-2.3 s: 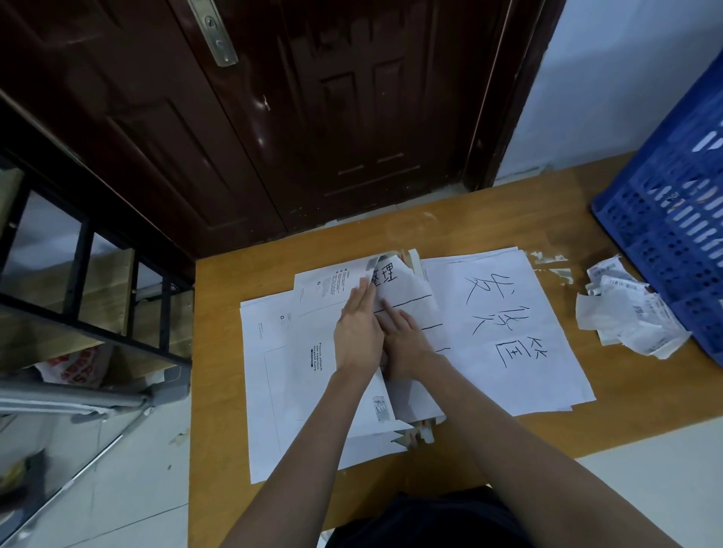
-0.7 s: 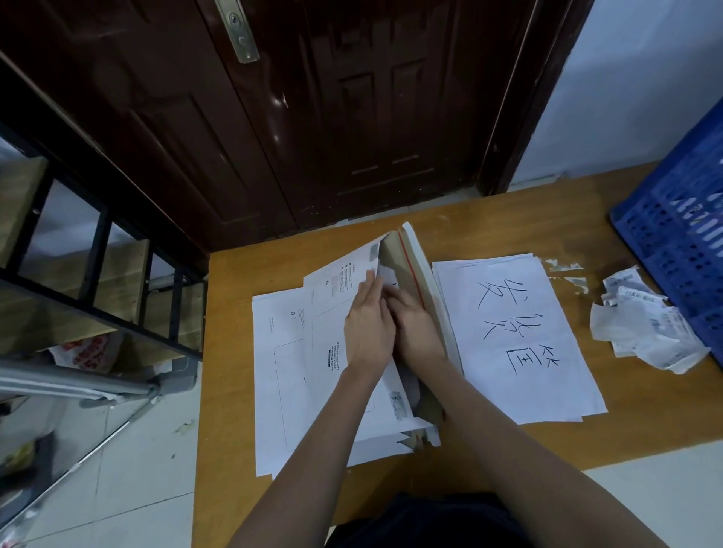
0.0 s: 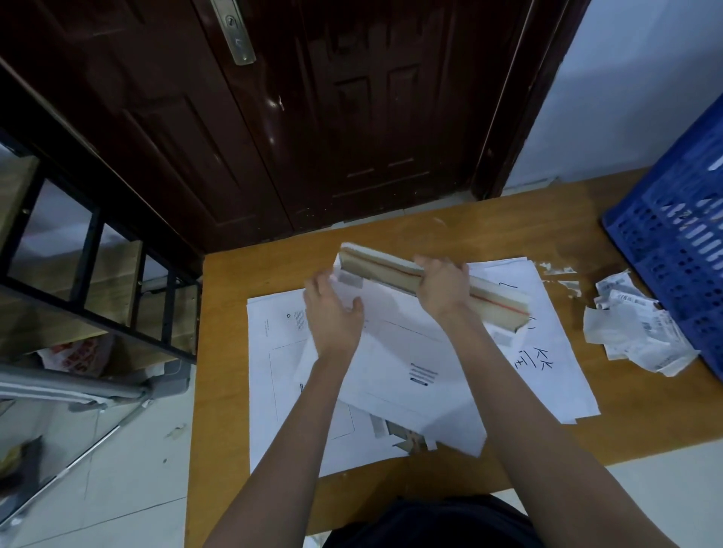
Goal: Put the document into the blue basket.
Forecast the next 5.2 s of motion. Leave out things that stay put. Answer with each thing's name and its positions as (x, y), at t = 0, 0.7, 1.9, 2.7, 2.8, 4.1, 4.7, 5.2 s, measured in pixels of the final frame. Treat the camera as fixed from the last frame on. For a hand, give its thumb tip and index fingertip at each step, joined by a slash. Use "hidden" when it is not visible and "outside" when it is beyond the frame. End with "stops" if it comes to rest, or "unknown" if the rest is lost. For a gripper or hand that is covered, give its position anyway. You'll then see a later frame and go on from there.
white cardboard mailer envelope: (407, 350) (407, 368) (409, 377) (406, 381) (406, 381) (411, 388) (416, 374) (408, 367)
left hand: (359, 294)/(333, 269) (337, 331)/(331, 324) (333, 335)/(333, 338) (443, 351)/(433, 319) (443, 356)/(432, 322) (364, 346)/(342, 331) (426, 353)/(418, 327) (555, 350)/(560, 343)
right hand: (433, 275)/(414, 258) (395, 313)/(383, 304) (351, 350)/(346, 326) (467, 335)/(467, 310) (465, 343)/(470, 318) (487, 326)/(493, 310) (515, 347)/(520, 336) (638, 373)/(653, 359)

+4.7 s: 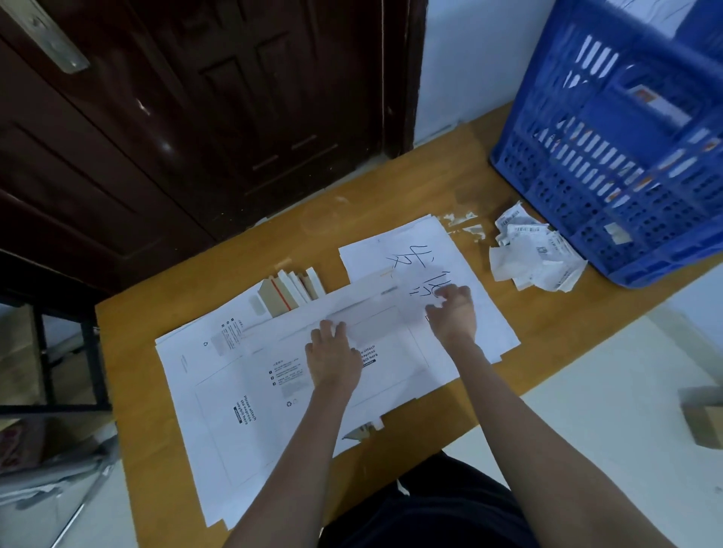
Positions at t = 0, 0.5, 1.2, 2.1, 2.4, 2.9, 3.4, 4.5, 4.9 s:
printed shipping label: hidden (556, 267) (571, 285) (473, 298) (465, 301) (437, 273) (439, 273) (428, 293) (429, 303)
left hand: (352, 339)/(339, 315) (466, 300)/(469, 292) (508, 288)/(502, 303) (461, 294)/(468, 290) (453, 292)/(462, 292) (443, 295)/(427, 275) (425, 267)/(430, 274) (416, 273)/(430, 278) (411, 259)/(423, 284)
right hand: (433, 307)/(437, 294) (541, 297)/(552, 280) (573, 299)/(600, 303) (497, 291)/(481, 274) (492, 293)/(486, 267) (488, 292)/(495, 292) (434, 276)/(438, 279) (436, 270)/(432, 291) (419, 276)/(431, 300)

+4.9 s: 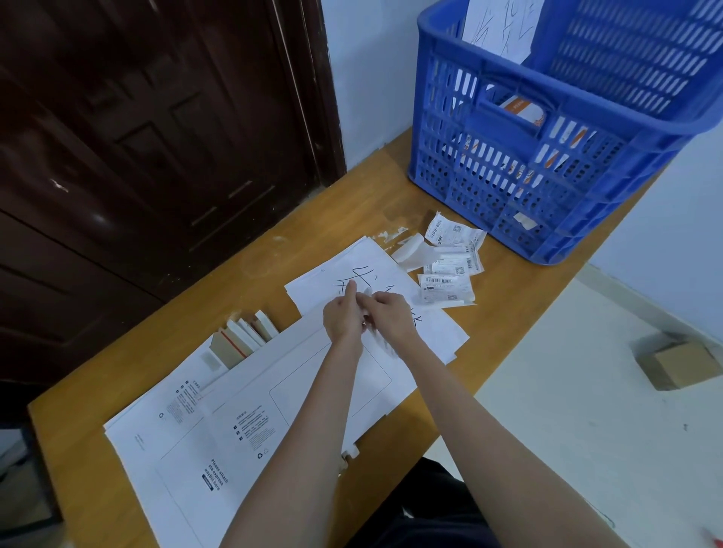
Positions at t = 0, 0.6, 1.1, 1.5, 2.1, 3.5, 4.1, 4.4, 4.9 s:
printed shipping label: (374, 320) (370, 311) (365, 312) (366, 315) (362, 309) (362, 320) (363, 322) (364, 321) (368, 327)
left hand: (349, 282)/(365, 303) (360, 297)/(370, 300) (349, 290)/(361, 299) (349, 290)/(359, 302) (343, 288)/(353, 293) (355, 279)/(351, 294) (350, 292)/(354, 293) (349, 298)/(352, 299) (350, 304)/(354, 309)
right hand: (359, 296)/(373, 316) (373, 288)/(368, 308) (372, 294)/(363, 305) (383, 276)/(376, 302) (371, 294)/(358, 302) (368, 292)/(358, 295) (362, 288)/(357, 297) (364, 295)/(362, 297) (366, 296)/(364, 310)

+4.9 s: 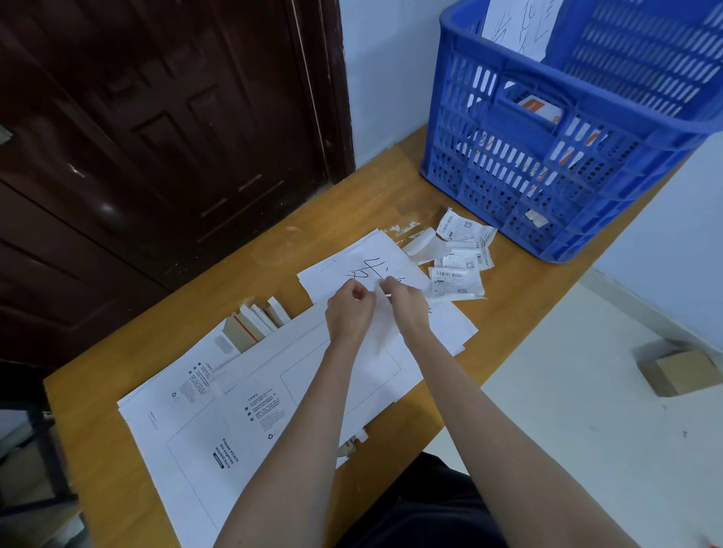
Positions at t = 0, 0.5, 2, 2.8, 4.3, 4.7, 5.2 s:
printed shipping label: (382, 314) (385, 319) (388, 287) (384, 284) (389, 299) (391, 310) (367, 310)
left hand: (365, 291)/(368, 296) (361, 284)/(364, 295) (384, 286)/(371, 283) (382, 273)/(374, 283) (368, 268)/(367, 288) (380, 287)/(381, 292) (354, 283)/(342, 283)
right hand: (381, 283)/(378, 297) (386, 291)/(383, 297) (396, 283)/(394, 296) (395, 268)/(396, 293) (398, 275)/(408, 301) (393, 284)/(409, 305) (418, 268)/(400, 299)

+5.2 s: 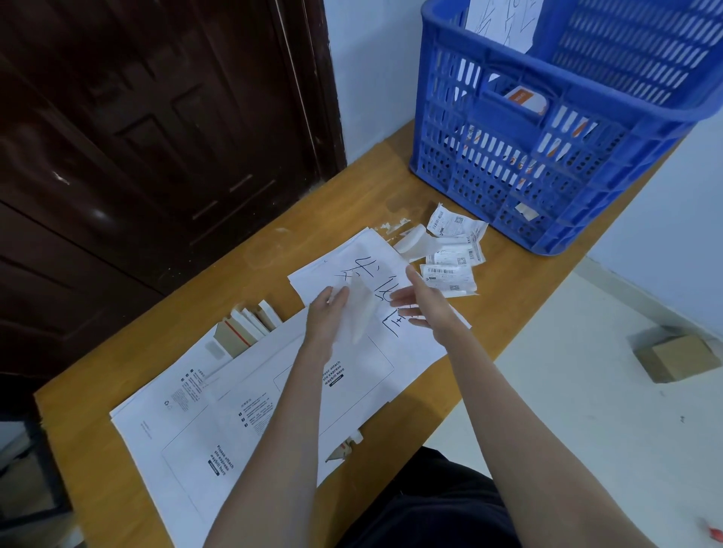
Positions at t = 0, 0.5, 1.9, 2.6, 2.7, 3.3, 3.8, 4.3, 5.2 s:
printed shipping label: (358, 311) (362, 310) (390, 315) (424, 333) (430, 346) (465, 335) (400, 306) (324, 356) (323, 369)
translucent label backing paper: hidden hidden (344, 324) (358, 307) (373, 292) (438, 253) (439, 273) stops
left hand: (343, 285)/(332, 284) (346, 287)/(340, 291) (341, 309)/(338, 311) (361, 288)/(346, 294) (381, 280)/(358, 283) (456, 252)/(428, 236) (375, 276)/(386, 300) (307, 339)/(316, 349) (301, 362)/(299, 372)
right hand: (407, 267)/(391, 299) (358, 281)/(369, 313) (394, 302)/(394, 299) (415, 317)/(405, 315) (416, 328)/(406, 328) (456, 316)/(444, 315) (395, 282)/(397, 294) (318, 340)/(322, 341) (321, 350)/(327, 350)

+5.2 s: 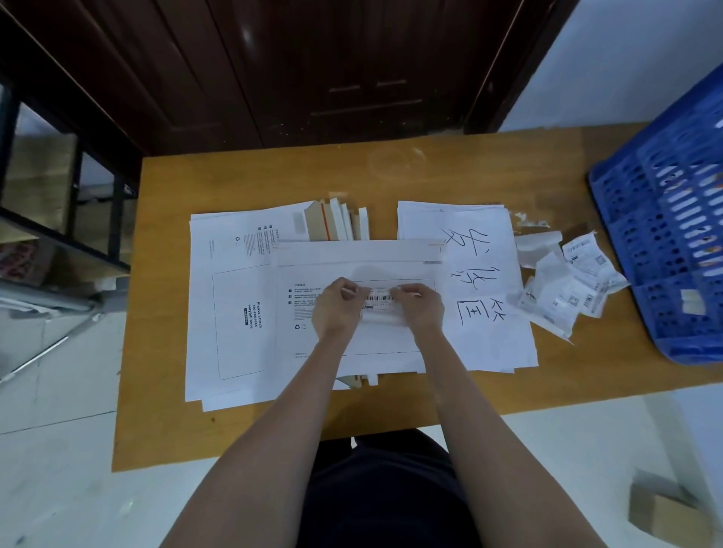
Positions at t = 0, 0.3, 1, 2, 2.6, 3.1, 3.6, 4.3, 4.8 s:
left hand: (369, 285)/(361, 293) (366, 280)/(356, 285) (364, 279)/(360, 282) (361, 280)/(349, 283) (363, 281)/(353, 291) (367, 302)/(356, 319) (372, 329)/(351, 327) (378, 343)/(351, 323) (377, 346)/(351, 323)
right hand: (392, 288)/(395, 291) (393, 279)/(401, 286) (391, 281)/(401, 286) (370, 283)/(413, 277) (388, 284)/(408, 284) (386, 309)/(415, 302) (389, 328)/(416, 306) (387, 349)/(409, 317) (387, 349)/(417, 316)

